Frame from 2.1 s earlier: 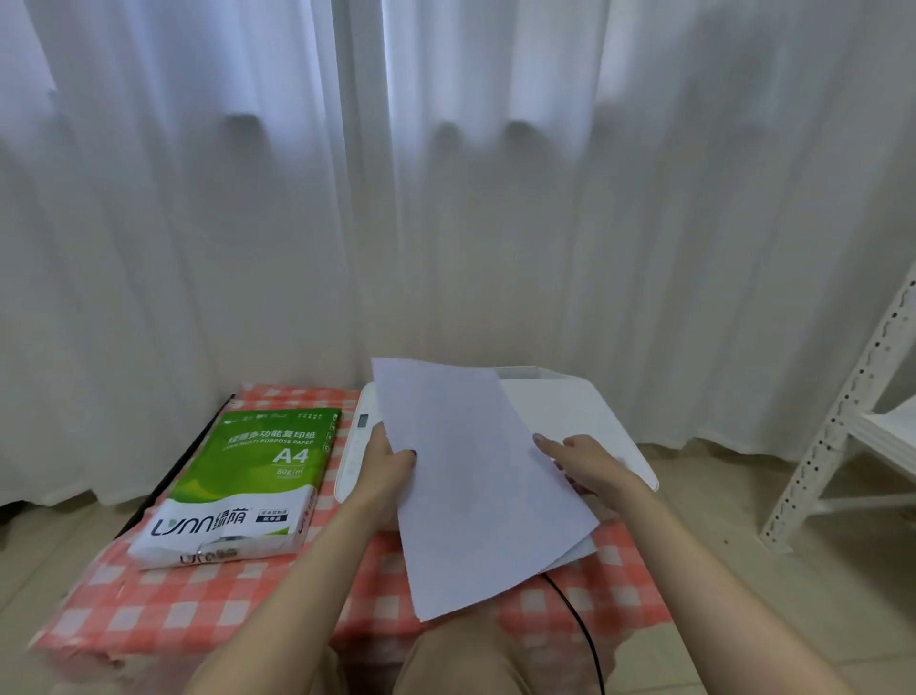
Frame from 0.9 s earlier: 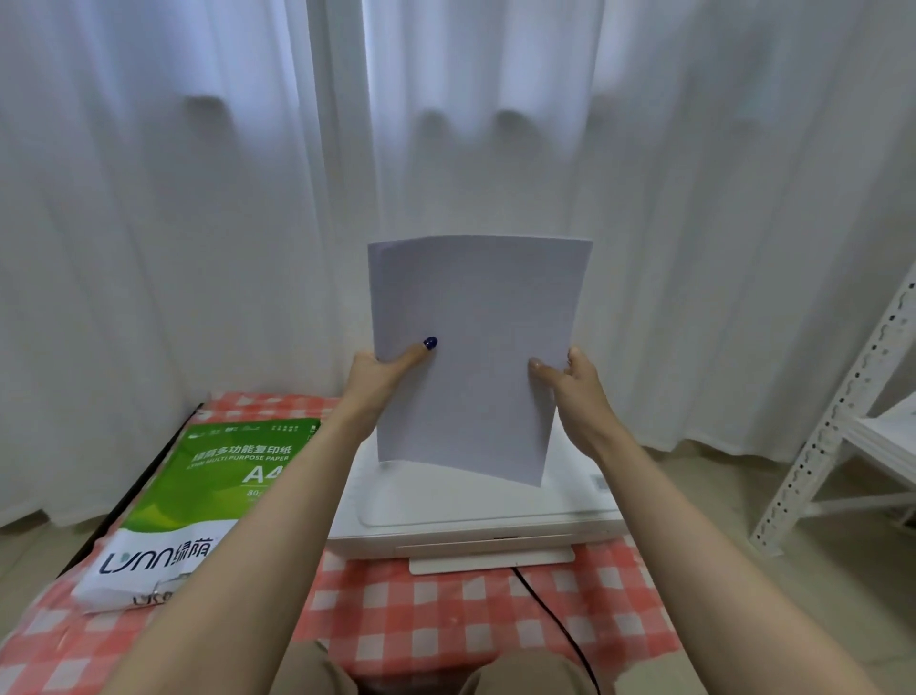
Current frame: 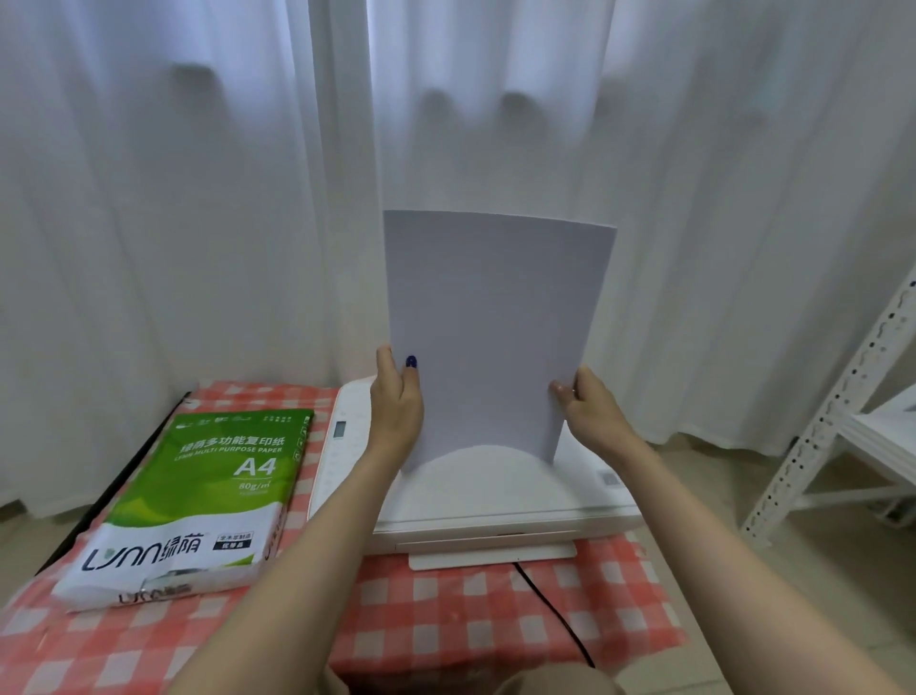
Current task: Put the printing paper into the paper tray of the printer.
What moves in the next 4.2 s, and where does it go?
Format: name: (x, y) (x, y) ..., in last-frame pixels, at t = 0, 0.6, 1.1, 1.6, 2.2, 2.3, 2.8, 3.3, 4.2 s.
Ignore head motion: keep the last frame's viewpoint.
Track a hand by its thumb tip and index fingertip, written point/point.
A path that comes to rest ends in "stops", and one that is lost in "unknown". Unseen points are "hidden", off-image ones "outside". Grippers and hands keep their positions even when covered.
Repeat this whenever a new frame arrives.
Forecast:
stack of white printing paper: (491, 337) (483, 332) (494, 257) (489, 242) (498, 328) (500, 386) (496, 471) (495, 490) (487, 485)
white printer paper tray: (465, 366) (465, 366) (465, 366) (465, 366) (465, 366) (465, 366) (465, 366) (473, 368) (476, 337)
left hand: (410, 358)/(412, 360) (401, 355)/(405, 353) (415, 280)/(417, 282) (423, 269)/(425, 271) (426, 309)/(426, 313) (412, 320)/(407, 332) (399, 402)/(397, 407) (424, 363)/(420, 355) (423, 302)/(420, 314)
right hand: (557, 381)/(543, 370) (555, 370)/(548, 386) (553, 300)/(546, 313) (535, 283)/(533, 290) (554, 327)/(543, 336) (555, 360)/(547, 373) (536, 398)/(529, 411) (507, 396)/(501, 390) (526, 342)/(548, 322)

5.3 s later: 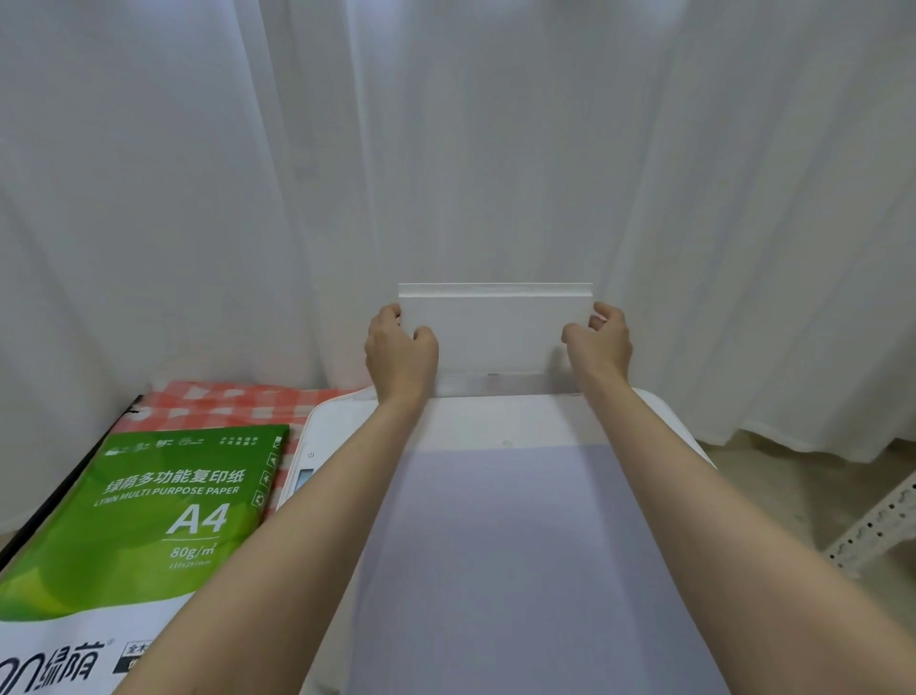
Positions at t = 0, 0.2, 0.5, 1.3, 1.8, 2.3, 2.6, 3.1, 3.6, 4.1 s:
stack of white printing paper: (518, 566) (518, 566) (518, 566) (530, 568) (492, 568) (522, 443) (553, 320) (543, 343) (545, 345) (546, 332)
white printer paper tray: (495, 331) (490, 331) (489, 331) (502, 358) stops
left hand: (412, 333)/(402, 312) (425, 342)/(408, 319) (425, 347)/(422, 340) outside (456, 694)/(471, 670) (440, 551)/(463, 513) (449, 408)/(446, 351) (479, 403)/(452, 394) (479, 431)/(459, 414) (464, 419)/(449, 401)
right hand: (572, 332)/(590, 306) (554, 343)/(573, 312) (550, 356)/(569, 316) (580, 508)/(581, 469) (595, 563)/(610, 547) (675, 450)/(654, 473) (697, 389)/(709, 391) (679, 400)/(655, 365) (670, 438)/(648, 393) (676, 425)/(691, 472)

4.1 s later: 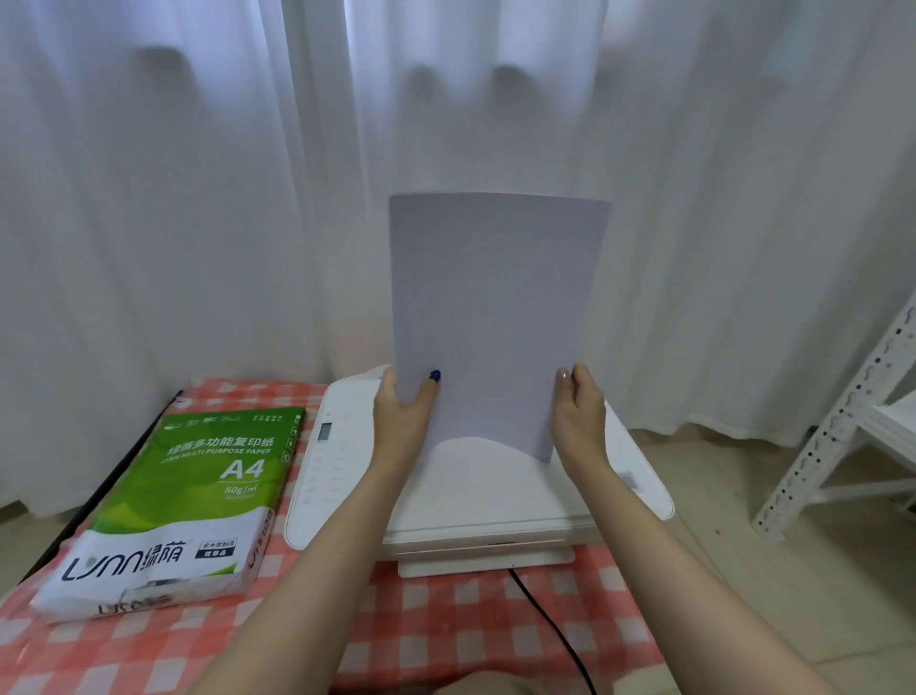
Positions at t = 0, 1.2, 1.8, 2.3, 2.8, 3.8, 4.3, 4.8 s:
stack of white printing paper: (491, 322) (468, 228) (467, 265) (464, 299) (462, 311) (461, 321) stops
left hand: (431, 368)/(423, 359) (397, 264)/(398, 267) (395, 299)/(400, 295) (405, 325)/(408, 327) (402, 338)/(402, 339) (400, 344)/(396, 353) (398, 346)/(397, 354) (411, 346)/(399, 337)
right hand: (564, 372)/(566, 395) (528, 262)/(528, 263) (526, 293)/(525, 291) (522, 320)/(522, 317) (519, 336)/(521, 335) (521, 351)/(523, 356) stops

